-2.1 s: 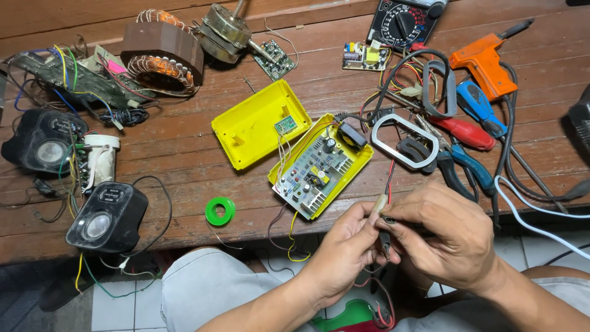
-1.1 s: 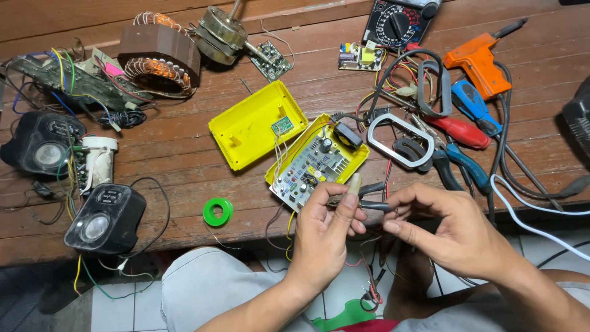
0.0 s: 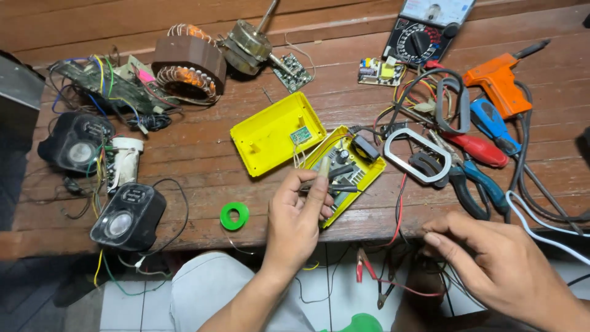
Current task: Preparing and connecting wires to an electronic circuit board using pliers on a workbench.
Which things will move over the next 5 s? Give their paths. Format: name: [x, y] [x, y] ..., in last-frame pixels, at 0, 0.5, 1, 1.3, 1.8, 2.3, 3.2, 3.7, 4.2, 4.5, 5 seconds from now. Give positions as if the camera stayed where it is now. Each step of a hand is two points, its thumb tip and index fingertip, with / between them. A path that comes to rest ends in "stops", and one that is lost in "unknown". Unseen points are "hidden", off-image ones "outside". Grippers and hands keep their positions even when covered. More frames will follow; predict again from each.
black-handled alligator clamp: [329, 182] [354, 195] [375, 209] [388, 216] [387, 215] [290, 164] [378, 202] [382, 206] [386, 211] [390, 215] [388, 211]
small black insulating sleeve: [346, 188] [376, 204] [394, 220] [409, 227] [404, 225] [458, 182] [435, 202] [440, 203] [433, 206] [437, 207] [429, 209]
thin black lead wire: [422, 247] [425, 244] [423, 251] [426, 253] [431, 256] [435, 258] hidden hidden hidden hidden hidden
left hand: [324, 181]/[324, 182] [355, 194]/[356, 195] [375, 206]/[375, 201] [389, 217]/[394, 210] [383, 213]/[383, 225] [277, 166]/[292, 180] [363, 200]/[372, 199] [373, 203]/[378, 203] [375, 207]/[385, 205] stops
right hand: [434, 243]/[430, 235] [437, 230]/[430, 241] [418, 241]/[417, 208] [403, 233]/[402, 233] [412, 229]/[402, 229] [467, 186]/[460, 215] [439, 208]/[432, 192] [439, 210]/[435, 199] [433, 211]/[428, 199] [439, 208]/[432, 205] [432, 211]/[425, 203]

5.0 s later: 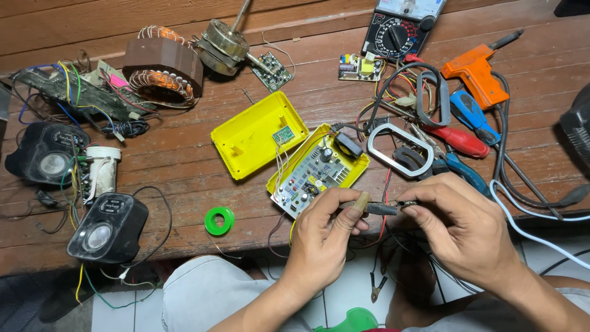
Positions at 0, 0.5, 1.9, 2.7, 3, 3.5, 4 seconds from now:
black-handled alligator clamp: [369, 207] [358, 199] [351, 196] [364, 198] [363, 199] [357, 194] [350, 189]
pliers with teal and black handles: [445, 160] [445, 160] hidden [453, 152] [458, 157] [433, 203] [412, 216]
small black insulating sleeve: [408, 204] [410, 200] hidden [403, 216] stops
left hand: [358, 204]/[366, 204] [351, 200]/[358, 207] [340, 201]/[349, 202] [355, 202]/[361, 199] [354, 204]/[359, 198] [348, 200]/[351, 192] [341, 197]/[344, 188]
right hand: [412, 206]/[405, 197] [411, 207]/[405, 197] [403, 189]/[407, 172] [455, 173]/[457, 139] [471, 171]/[463, 145] [432, 217]/[421, 198] [416, 234]/[406, 206]

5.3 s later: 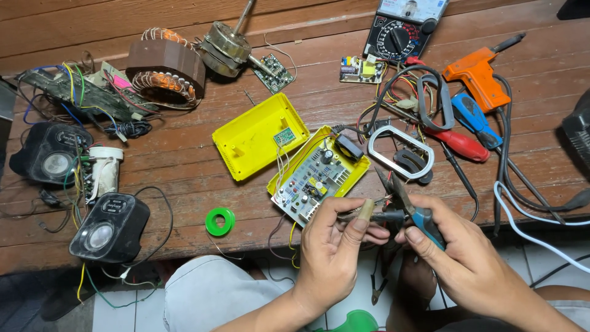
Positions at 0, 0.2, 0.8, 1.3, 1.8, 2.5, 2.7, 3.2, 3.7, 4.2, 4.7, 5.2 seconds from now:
black-handled alligator clamp: [371, 215] [357, 204] [353, 213] [365, 220] [369, 220] [342, 196] [350, 201] [352, 203] [356, 206] [344, 198] [358, 202] [364, 209]
pliers with teal and black handles: [412, 214] [412, 212] [432, 208] [386, 222] [391, 223] [387, 211] [391, 207] [392, 210] [398, 214] [447, 170] [447, 163] [440, 166]
left hand: [364, 218]/[364, 206] [347, 206]/[353, 204] [343, 216]/[357, 207] [352, 217]/[366, 211] [359, 222]/[368, 215] [329, 203]/[336, 204] [338, 205]/[347, 209] [340, 204]/[349, 205] [343, 209]/[352, 206] [331, 199]/[348, 199] [348, 201]/[350, 213] [357, 206]/[362, 218]
right hand: [411, 234]/[401, 202] [415, 230]/[403, 198] [417, 231]/[416, 180] [389, 247]/[403, 207] [395, 240]/[407, 257] [404, 227]/[380, 231] [409, 221]/[387, 229] [404, 221]/[395, 239] [406, 222]/[394, 242] [453, 185]/[482, 208] [449, 187]/[473, 183] [437, 191]/[460, 180]

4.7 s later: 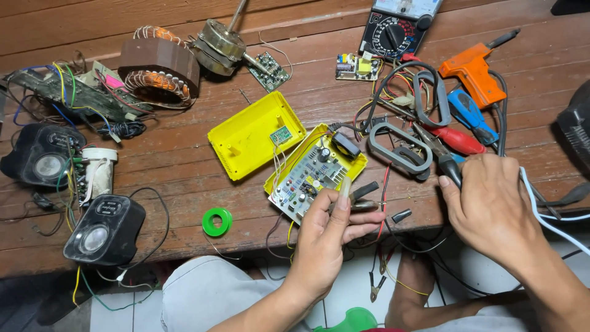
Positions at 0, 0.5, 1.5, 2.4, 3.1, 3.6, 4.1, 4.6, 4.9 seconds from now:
black-handled alligator clamp: [355, 199] [362, 206] [365, 206] [369, 208] [376, 214] [377, 216] [385, 226] [390, 237] [387, 240]
left hand: [345, 198]/[348, 211] [355, 203]/[360, 216] [357, 204]/[362, 214] [361, 208]/[367, 211] [368, 212]/[371, 217] [371, 216]/[375, 216] [370, 222]/[365, 235] [384, 234]/[372, 247] [378, 236]/[372, 244]
right hand: [445, 183]/[469, 179] [434, 187]/[457, 176] [410, 221]/[411, 209] [410, 220]/[411, 213] [407, 225]/[407, 216] [392, 224]/[395, 223] [402, 230]/[412, 202] [403, 245]/[404, 228] [401, 246]/[408, 232]

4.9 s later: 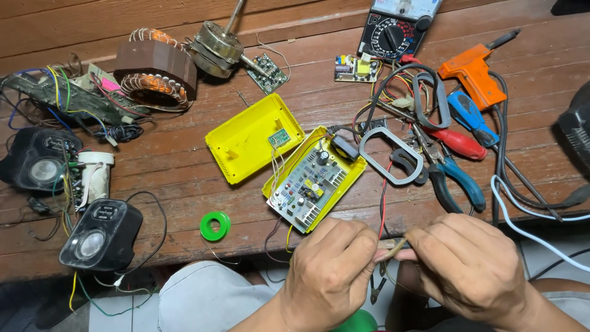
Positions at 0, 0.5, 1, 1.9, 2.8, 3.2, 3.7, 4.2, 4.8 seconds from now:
black-handled alligator clamp: [387, 247] [387, 246] [350, 216] [353, 215] [354, 219] [371, 224] [375, 229] [378, 235] [351, 208]
small black insulating sleeve: hidden hidden hidden [391, 199] [369, 195] [369, 195] [369, 195] [369, 195] hidden
left hand: [377, 244]/[371, 251] [376, 241]/[371, 246] [329, 217]/[338, 218] [341, 199]/[344, 240] [345, 204]/[347, 250] [357, 218]/[352, 246] [360, 223]/[352, 249] [365, 230]/[364, 246] [333, 206]/[334, 231]
right hand: [402, 253]/[408, 238] [409, 252]/[415, 242] [479, 201]/[470, 211] [391, 205]/[398, 195] [389, 198]/[388, 183] [389, 218]/[378, 210] [390, 221]/[380, 216] [391, 229]/[385, 222] [380, 208]/[380, 190]

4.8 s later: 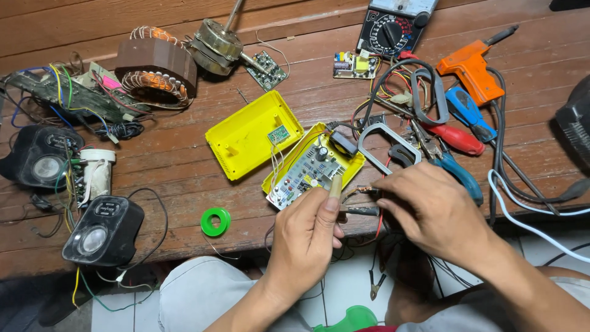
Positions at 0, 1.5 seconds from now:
left hand: [332, 200]/[333, 225] [320, 205]/[318, 195]
right hand: [379, 202]/[379, 185] [406, 197]/[399, 174]

